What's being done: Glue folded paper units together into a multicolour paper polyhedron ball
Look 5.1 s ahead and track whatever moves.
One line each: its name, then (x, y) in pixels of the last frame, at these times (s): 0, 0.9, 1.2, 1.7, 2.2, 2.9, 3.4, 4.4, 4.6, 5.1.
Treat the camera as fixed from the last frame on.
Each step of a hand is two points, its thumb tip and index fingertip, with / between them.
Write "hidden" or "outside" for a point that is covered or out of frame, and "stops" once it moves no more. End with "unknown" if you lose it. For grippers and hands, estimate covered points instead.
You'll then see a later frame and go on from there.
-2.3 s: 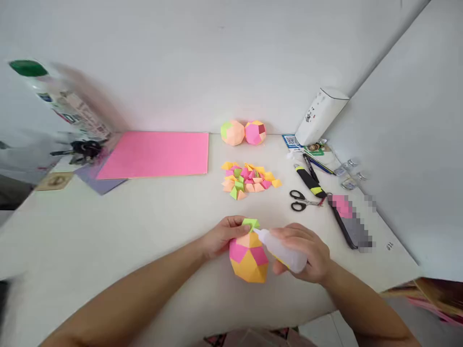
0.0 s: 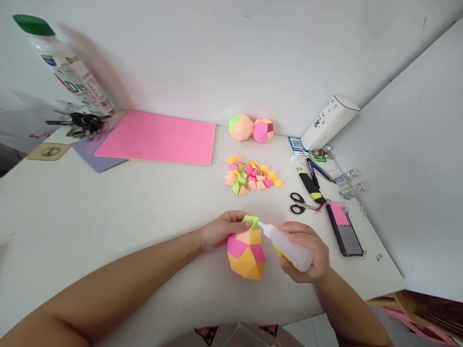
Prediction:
small glue bottle with yellow label: (289, 248) (289, 247) (288, 245) (285, 241) (287, 241) (291, 223) (291, 218) (285, 213) (288, 211) (284, 214)
right hand: (279, 257)/(286, 237) (276, 254)/(285, 236) (277, 253)/(285, 234) (277, 253)/(285, 232) (279, 254)/(286, 229) (292, 230)/(295, 213) (294, 221)/(296, 209) (296, 202)/(287, 203) (298, 201)/(290, 202) (294, 203)/(286, 204)

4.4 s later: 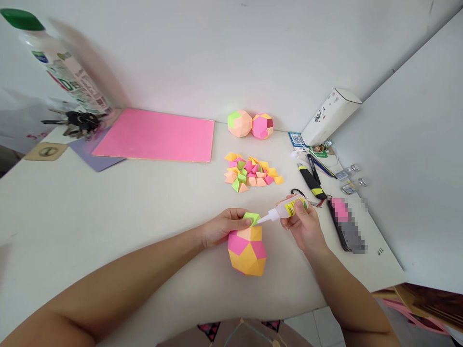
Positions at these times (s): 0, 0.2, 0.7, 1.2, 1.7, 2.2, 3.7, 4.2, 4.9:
small glue bottle with yellow label: (287, 209) (289, 207) (285, 210) (286, 209) (289, 207) (287, 206) (274, 220) stops
left hand: (254, 222)/(255, 227) (254, 222)/(255, 226) (255, 222)/(256, 227) (254, 222)/(255, 226) (254, 223)/(256, 225) (254, 222)/(256, 225) (252, 219)/(257, 217) stops
right hand: (297, 198)/(288, 199) (299, 198)/(291, 198) (295, 199)/(287, 200) (295, 200)/(288, 200) (299, 198)/(292, 198) (295, 195)/(287, 198) (274, 228)/(280, 224) (275, 230)/(281, 225) (276, 232)/(282, 227)

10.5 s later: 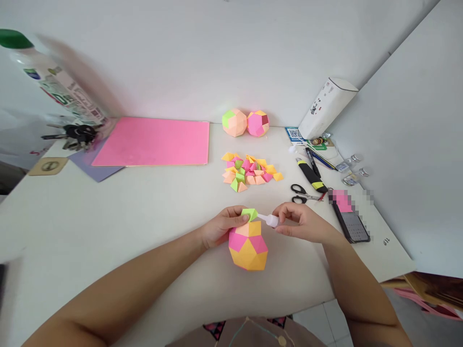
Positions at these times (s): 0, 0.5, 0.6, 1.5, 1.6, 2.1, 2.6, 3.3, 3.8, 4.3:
partly assembled multicolour paper ball: (248, 242) (248, 243) (250, 242) (251, 241) (251, 240) (250, 241) (252, 241) (258, 244) stops
small glue bottle with yellow label: (276, 222) (279, 205) (280, 204) (286, 201) (287, 199) (289, 192) stops
left hand: (251, 217)/(252, 219) (251, 218)/(252, 220) (250, 218)/(251, 220) (250, 217)/(248, 221) (250, 217)/(249, 220) (250, 219)/(248, 221) (249, 219)/(248, 221) (254, 233)/(254, 232) (252, 230)/(252, 233) (252, 230)/(253, 231)
right hand: (277, 230)/(283, 224) (278, 211)/(282, 210) (280, 209)/(281, 209) (283, 204)/(286, 200) (285, 202)/(287, 196) (284, 192)/(293, 180) (297, 205)/(304, 192) (263, 232)/(263, 224) stops

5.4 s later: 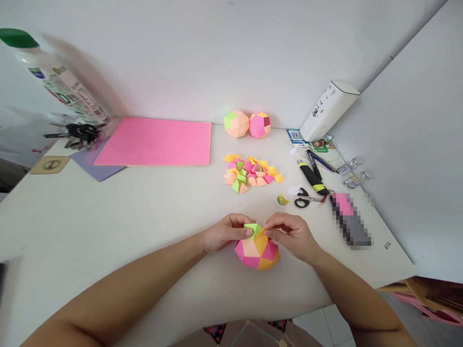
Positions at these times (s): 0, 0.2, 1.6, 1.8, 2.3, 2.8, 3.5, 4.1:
partly assembled multicolour paper ball: (257, 248) (257, 248) (259, 255) (258, 255) (258, 256) (258, 256) (260, 257) (265, 232)
left hand: (253, 232)/(254, 234) (253, 233)/(254, 235) (257, 243)/(250, 250) (259, 235)/(256, 244) (258, 237)/(250, 246) (258, 236)/(250, 244) (260, 226)/(256, 244) (254, 227)/(264, 209)
right hand: (265, 230)/(264, 232) (265, 231)/(264, 233) (262, 236)/(263, 235) (261, 237)/(262, 235) (260, 239)/(262, 237) (259, 238)/(262, 235) (261, 238)/(264, 235) (279, 223)/(280, 222)

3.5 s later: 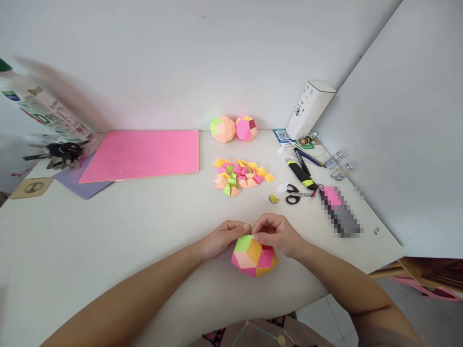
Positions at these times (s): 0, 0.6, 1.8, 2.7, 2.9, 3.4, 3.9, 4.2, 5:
partly assembled multicolour paper ball: (254, 255) (257, 231) (253, 240) (252, 242) (251, 242) (255, 234) (255, 224) stops
left hand: (251, 226)/(250, 244) (246, 227)/(255, 209) (248, 233)/(250, 235) (251, 236)/(246, 240) (251, 238)/(247, 241) (236, 213)/(254, 216) (242, 219)/(257, 211) (244, 216)/(259, 211) (242, 214)/(260, 213)
right hand: (253, 237)/(256, 234) (269, 220)/(270, 220) (255, 235)/(258, 238) (254, 239)/(258, 243) (254, 238)/(257, 242) (264, 228)/(265, 234) (269, 218)/(265, 222) (266, 226)/(261, 222) (264, 231)/(267, 233)

